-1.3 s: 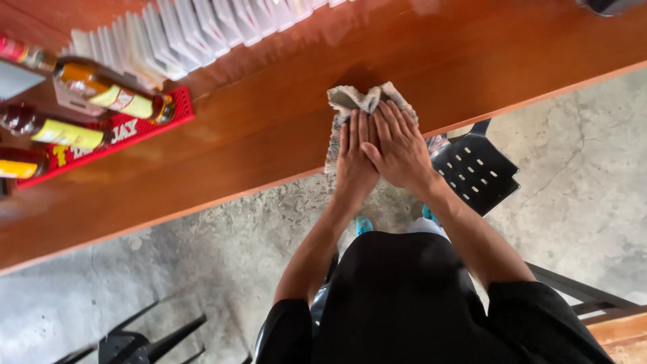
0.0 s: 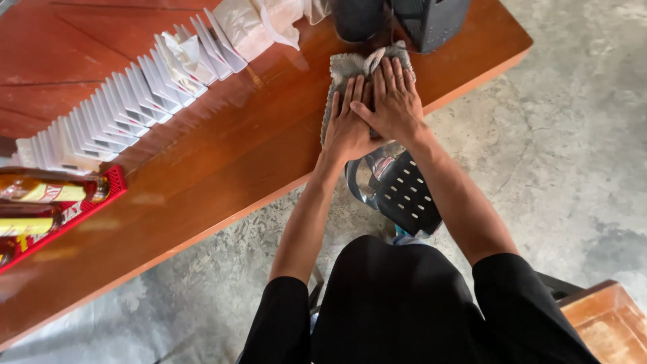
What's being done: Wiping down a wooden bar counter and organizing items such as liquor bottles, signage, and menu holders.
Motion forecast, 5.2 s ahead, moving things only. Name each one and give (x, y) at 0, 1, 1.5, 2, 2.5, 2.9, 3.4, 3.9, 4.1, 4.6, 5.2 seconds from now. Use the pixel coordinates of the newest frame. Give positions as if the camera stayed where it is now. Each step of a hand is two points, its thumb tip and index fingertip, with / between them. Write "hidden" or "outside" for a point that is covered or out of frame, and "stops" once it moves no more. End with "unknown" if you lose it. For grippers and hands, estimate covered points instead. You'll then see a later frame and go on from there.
gray cleaning cloth: (366, 89) (399, 104) (465, 94) (461, 103) (492, 78) (521, 69) (512, 57) (473, 62) (437, 68) (397, 65) (389, 98)
black mesh holder with menus: (433, 20) (433, 20) (433, 20) (433, 20) (433, 20) outside outside (488, 11) (446, 68) (455, 172) outside
left hand: (391, 139)/(366, 80) (411, 138)/(407, 96) (473, 131)/(476, 89) (480, 126)/(472, 91) (510, 83)/(455, 56) outside/(464, 14) (517, 9)/(467, 25) (514, 63)/(472, 95) (486, 102)/(449, 142) (477, 196)/(472, 280) outside
right hand: (353, 103)/(381, 65) (402, 126)/(420, 92) (466, 120)/(477, 82) (464, 127)/(474, 86) (502, 122)/(505, 62) (530, 99)/(518, 51) (526, 81)/(509, 42) (488, 84)/(466, 45) (456, 91)/(429, 55) (405, 79)/(380, 53) (393, 108)/(368, 78)

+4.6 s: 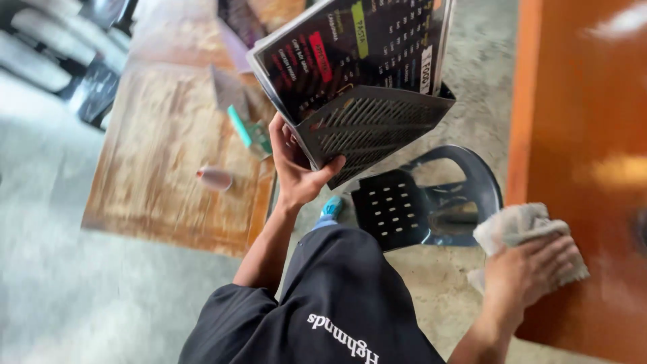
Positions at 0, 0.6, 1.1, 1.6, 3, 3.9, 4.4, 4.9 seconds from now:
gray cleaning cloth: (526, 243) (493, 224) (480, 221) (470, 213) (499, 100) outside outside (503, 116)
black mesh holder with menus: (359, 106) (87, 111) (72, 127) (84, 132) (236, 51) hidden hidden hidden
left hand: (341, 161)/(289, 107) (147, 153)/(81, 161) (118, 155)/(73, 172) (135, 160)/(93, 176) (501, 128)/(510, 96) outside outside (509, 140)/(533, 113)
right hand: (502, 243)/(556, 232) (479, 222)/(535, 216) (467, 226)/(521, 208) (454, 215)/(505, 203) (473, 134)/(520, 111) outside (493, 10)/outside (493, 139)/(533, 122)

